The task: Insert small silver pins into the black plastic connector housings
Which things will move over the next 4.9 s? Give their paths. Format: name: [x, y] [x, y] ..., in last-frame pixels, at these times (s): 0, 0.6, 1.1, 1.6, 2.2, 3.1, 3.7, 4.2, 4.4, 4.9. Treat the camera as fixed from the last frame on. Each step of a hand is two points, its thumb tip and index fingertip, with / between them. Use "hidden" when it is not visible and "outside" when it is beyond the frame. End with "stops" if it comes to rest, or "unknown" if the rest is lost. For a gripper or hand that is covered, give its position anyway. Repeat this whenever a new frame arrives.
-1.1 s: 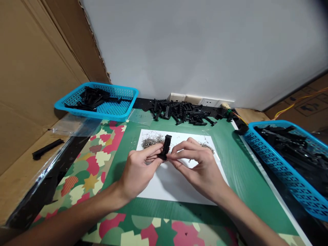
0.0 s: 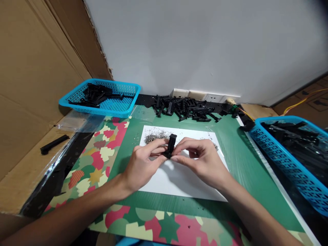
black plastic connector housing: [171, 146] [173, 146] [172, 145] [174, 144] [179, 148] [175, 157] [178, 151] [183, 153] [182, 155] [180, 157]
thin metal pin-pushing tool: hidden hidden [198, 162] [205, 159] hidden hidden [198, 150] [227, 134] hidden hidden
left hand: [165, 155]/[168, 144] [166, 156]/[170, 144] [164, 156]/[170, 144] [172, 157]/[179, 143] [171, 156]/[184, 147] [164, 159]/[179, 161] [170, 156]/[179, 151] [172, 159]/[177, 152] [173, 158]/[178, 155] [172, 160]/[176, 156]
right hand: [172, 157]/[173, 158] [171, 158]/[177, 157] [175, 156]/[171, 157] [183, 153]/[178, 151] [189, 152]/[179, 156] [184, 161]/[176, 164] [195, 150]/[180, 146] [216, 139]/[199, 127] [209, 142]/[197, 129] [194, 146]/[179, 143]

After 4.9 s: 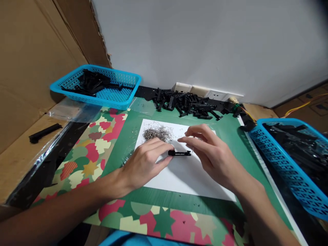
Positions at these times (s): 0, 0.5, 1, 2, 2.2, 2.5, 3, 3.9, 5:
black plastic connector housing: [180, 153] [178, 156] [176, 156] [175, 157] [181, 152] [187, 155] outside hidden hidden
black plastic connector housing: [216, 115] [216, 115] [216, 115] [216, 115] [216, 115] [216, 115] [216, 115] [219, 121] [149, 128]
left hand: [171, 156]/[175, 152] [171, 158]/[175, 156] [171, 158]/[172, 160] [170, 157]/[169, 161] [171, 156]/[174, 152] [172, 157]/[179, 150] [176, 172]/[200, 169] [167, 171]/[183, 179] [151, 127]/[160, 129]
right hand: [195, 143]/[180, 140] [178, 144]/[185, 145] [174, 144]/[182, 144] [176, 147]/[180, 153] [192, 141]/[188, 141] [194, 157]/[191, 148] outside [224, 122]/[226, 121] [176, 144]/[173, 145]

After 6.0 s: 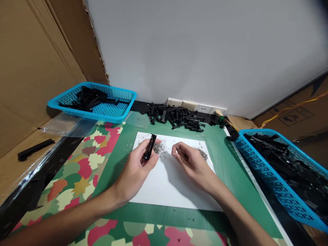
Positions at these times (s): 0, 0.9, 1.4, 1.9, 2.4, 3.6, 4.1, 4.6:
black plastic connector housing: [150, 147] [154, 157] [154, 157] [159, 154] [164, 157] [170, 164] [171, 158] [175, 161]
left hand: [159, 152]/[159, 142] [165, 155]/[165, 156] [164, 155]/[159, 163] [165, 161]/[168, 153] [161, 168]/[166, 144] [166, 178]/[172, 149] [165, 168]/[174, 150] [166, 166]/[178, 154]
right hand: [175, 154]/[173, 157] [169, 155]/[171, 160] [168, 155]/[165, 157] [176, 157]/[175, 160] [174, 171]/[168, 175] [168, 180]/[172, 191] [171, 173]/[174, 185] [171, 177]/[175, 188]

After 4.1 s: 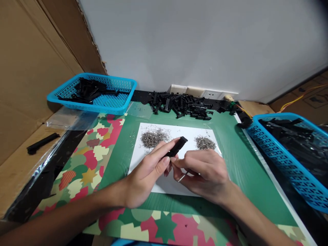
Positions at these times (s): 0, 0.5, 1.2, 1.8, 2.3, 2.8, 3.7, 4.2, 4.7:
black plastic connector housing: [176, 148] [181, 151] [178, 148] [181, 148] [177, 153] [175, 158] [174, 158] [183, 153] [296, 137]
thin metal pin-pushing tool: [182, 177] [186, 180] [183, 168] [190, 162] hidden hidden [180, 145] hidden hidden
left hand: [169, 158]/[179, 139] [170, 156]/[184, 143] [168, 149]/[179, 142] [171, 155]/[172, 148] [168, 157]/[171, 153] [168, 159]/[171, 161] [170, 162]/[170, 162] [168, 158]/[169, 152] [169, 159]/[175, 154]
right hand: [176, 163]/[180, 175] [177, 168]/[181, 178] [185, 154]/[175, 153] [187, 151]/[179, 154] [193, 141]/[182, 140] [176, 146]/[178, 149] [175, 150]/[178, 159] [196, 146]/[184, 142] [285, 141]/[279, 142]

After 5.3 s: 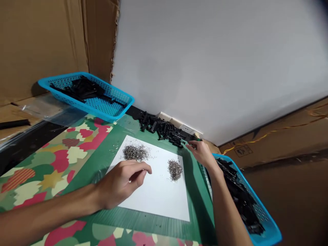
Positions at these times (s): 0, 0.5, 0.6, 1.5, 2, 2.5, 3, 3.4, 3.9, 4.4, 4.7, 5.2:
black plastic connector housing: [187, 144] [180, 142] [171, 146] [146, 142] [147, 145] [151, 151] [153, 155] [153, 155] [154, 156] [157, 164] [155, 154] [154, 156]
thin metal pin-pushing tool: hidden hidden hidden hidden hidden [168, 159] [167, 157] [164, 163] [164, 165] [160, 183] [166, 182] [167, 189]
left hand: [143, 171]/[150, 174] [144, 161]/[150, 158] [145, 155]/[149, 151] [140, 140]/[144, 145] [143, 144]/[142, 150] [149, 155]/[148, 160] [151, 162]/[150, 166] [151, 164]/[150, 166] [151, 163]/[148, 169] [151, 164]/[145, 172] [150, 158]/[151, 165] [155, 168]/[150, 151]
right hand: [188, 145]/[188, 144] [184, 145]/[184, 143] [178, 151]/[178, 149] [140, 171]/[137, 172] [144, 171]/[140, 175] [159, 161]/[156, 158] [160, 163]/[161, 161] [156, 164]/[159, 170] [151, 168]/[154, 169] [159, 171]/[151, 169] [160, 166]/[157, 167] [158, 168]/[157, 169]

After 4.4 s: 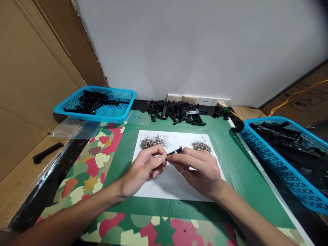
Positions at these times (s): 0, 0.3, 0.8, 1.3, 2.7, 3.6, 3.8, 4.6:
black plastic connector housing: [173, 152] [168, 142] [167, 145] [166, 146] [166, 148] [168, 149] [168, 148] [177, 155]
thin metal pin-pushing tool: [182, 172] [189, 170] [191, 178] [192, 182] [194, 184] hidden hidden [196, 178]
left hand: [166, 155]/[163, 163] [163, 148]/[167, 155] [169, 157]/[161, 141] [169, 163]/[161, 142] [172, 164]/[163, 150] [172, 171]/[165, 152] [172, 168]/[165, 150] [168, 154]/[176, 157]
right hand: [177, 159]/[167, 159] [177, 154]/[174, 155] [175, 156]/[173, 158] [179, 158]/[173, 161] [184, 159]/[176, 157] [175, 159]/[172, 163] [174, 159]/[172, 162] [183, 157]/[176, 160]

